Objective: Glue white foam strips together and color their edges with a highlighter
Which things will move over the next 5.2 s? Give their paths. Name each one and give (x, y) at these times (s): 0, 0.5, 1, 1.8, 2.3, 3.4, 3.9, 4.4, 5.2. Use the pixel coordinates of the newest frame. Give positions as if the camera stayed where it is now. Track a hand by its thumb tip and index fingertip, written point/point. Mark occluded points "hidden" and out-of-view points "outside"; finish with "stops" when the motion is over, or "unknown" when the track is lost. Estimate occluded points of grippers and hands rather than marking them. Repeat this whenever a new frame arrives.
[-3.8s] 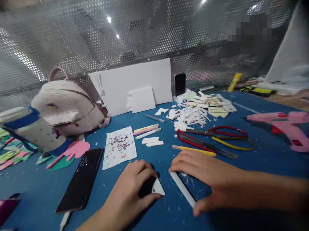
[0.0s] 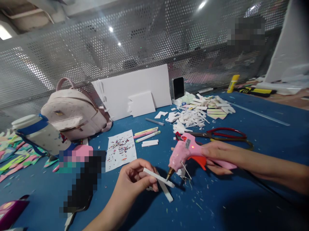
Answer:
long white foam strip: (158, 177) (158, 177) (160, 179) (162, 183) (164, 186) (154, 173) (161, 178) (171, 192) (166, 187)
left hand: (158, 177)/(152, 174) (158, 176)/(151, 173) (161, 178)/(153, 174) (161, 182)/(155, 177) (164, 185)/(156, 180) (157, 171)/(151, 173) (154, 170)/(152, 168) (163, 180)/(155, 178) (158, 173)/(154, 174)
right hand: (197, 148)/(213, 166) (201, 150)/(216, 170) (199, 152)/(208, 177) (196, 152)/(211, 174) (195, 153)/(210, 176) (197, 144)/(215, 168) unknown

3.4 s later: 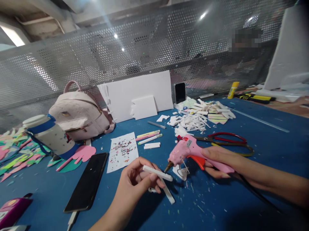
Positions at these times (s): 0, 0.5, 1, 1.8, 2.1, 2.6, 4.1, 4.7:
long white foam strip: (158, 173) (164, 178) (174, 191) (169, 187) (169, 186) (166, 182) (170, 189) (167, 186)
left hand: (160, 171)/(154, 173) (157, 170)/(155, 168) (166, 180)/(158, 178) (161, 173)/(157, 174) (161, 172)/(156, 173) (158, 169)/(153, 170) (164, 175)/(158, 177) (160, 172)/(156, 173)

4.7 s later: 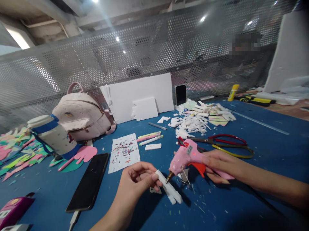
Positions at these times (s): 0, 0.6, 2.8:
long white foam strip: (169, 186) (167, 184) (176, 196)
left hand: (162, 172)/(158, 174) (161, 171)/(156, 171) (169, 180)/(162, 180)

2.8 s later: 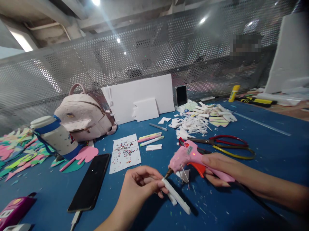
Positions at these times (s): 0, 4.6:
long white foam strip: (177, 196) (172, 188)
left hand: (170, 180)/(162, 181) (166, 176)/(156, 177)
right hand: (197, 156)/(204, 179) (203, 157)/(201, 175)

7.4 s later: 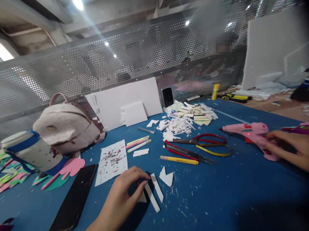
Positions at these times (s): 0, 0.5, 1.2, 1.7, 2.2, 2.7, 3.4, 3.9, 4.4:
long white foam strip: (157, 188) (157, 188) (157, 188) (157, 188) (157, 188) (147, 196) (150, 200) stops
long white foam strip: (153, 198) (153, 198) (153, 198) (153, 198) (153, 198) (145, 209) (145, 213) (145, 208) (146, 211)
pair of short white foam strips: (141, 153) (141, 153) (139, 155) (143, 184) (143, 189) (140, 192) stops
left hand: (145, 179)/(150, 182) (139, 187)/(146, 187) (143, 208)/(151, 193) (137, 198)/(146, 200) (134, 198)/(142, 196) (136, 199)/(141, 191) (133, 197)/(139, 191) (134, 207)/(135, 191) (136, 210)/(139, 205)

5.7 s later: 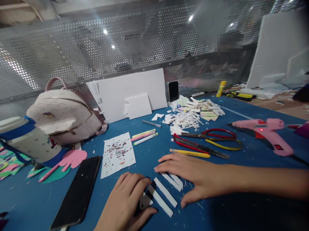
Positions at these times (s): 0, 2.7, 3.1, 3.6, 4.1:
right hand: (182, 210)/(157, 173) (177, 201)/(158, 164) (176, 205)/(156, 166) (183, 194)/(163, 162) (183, 179)/(168, 156)

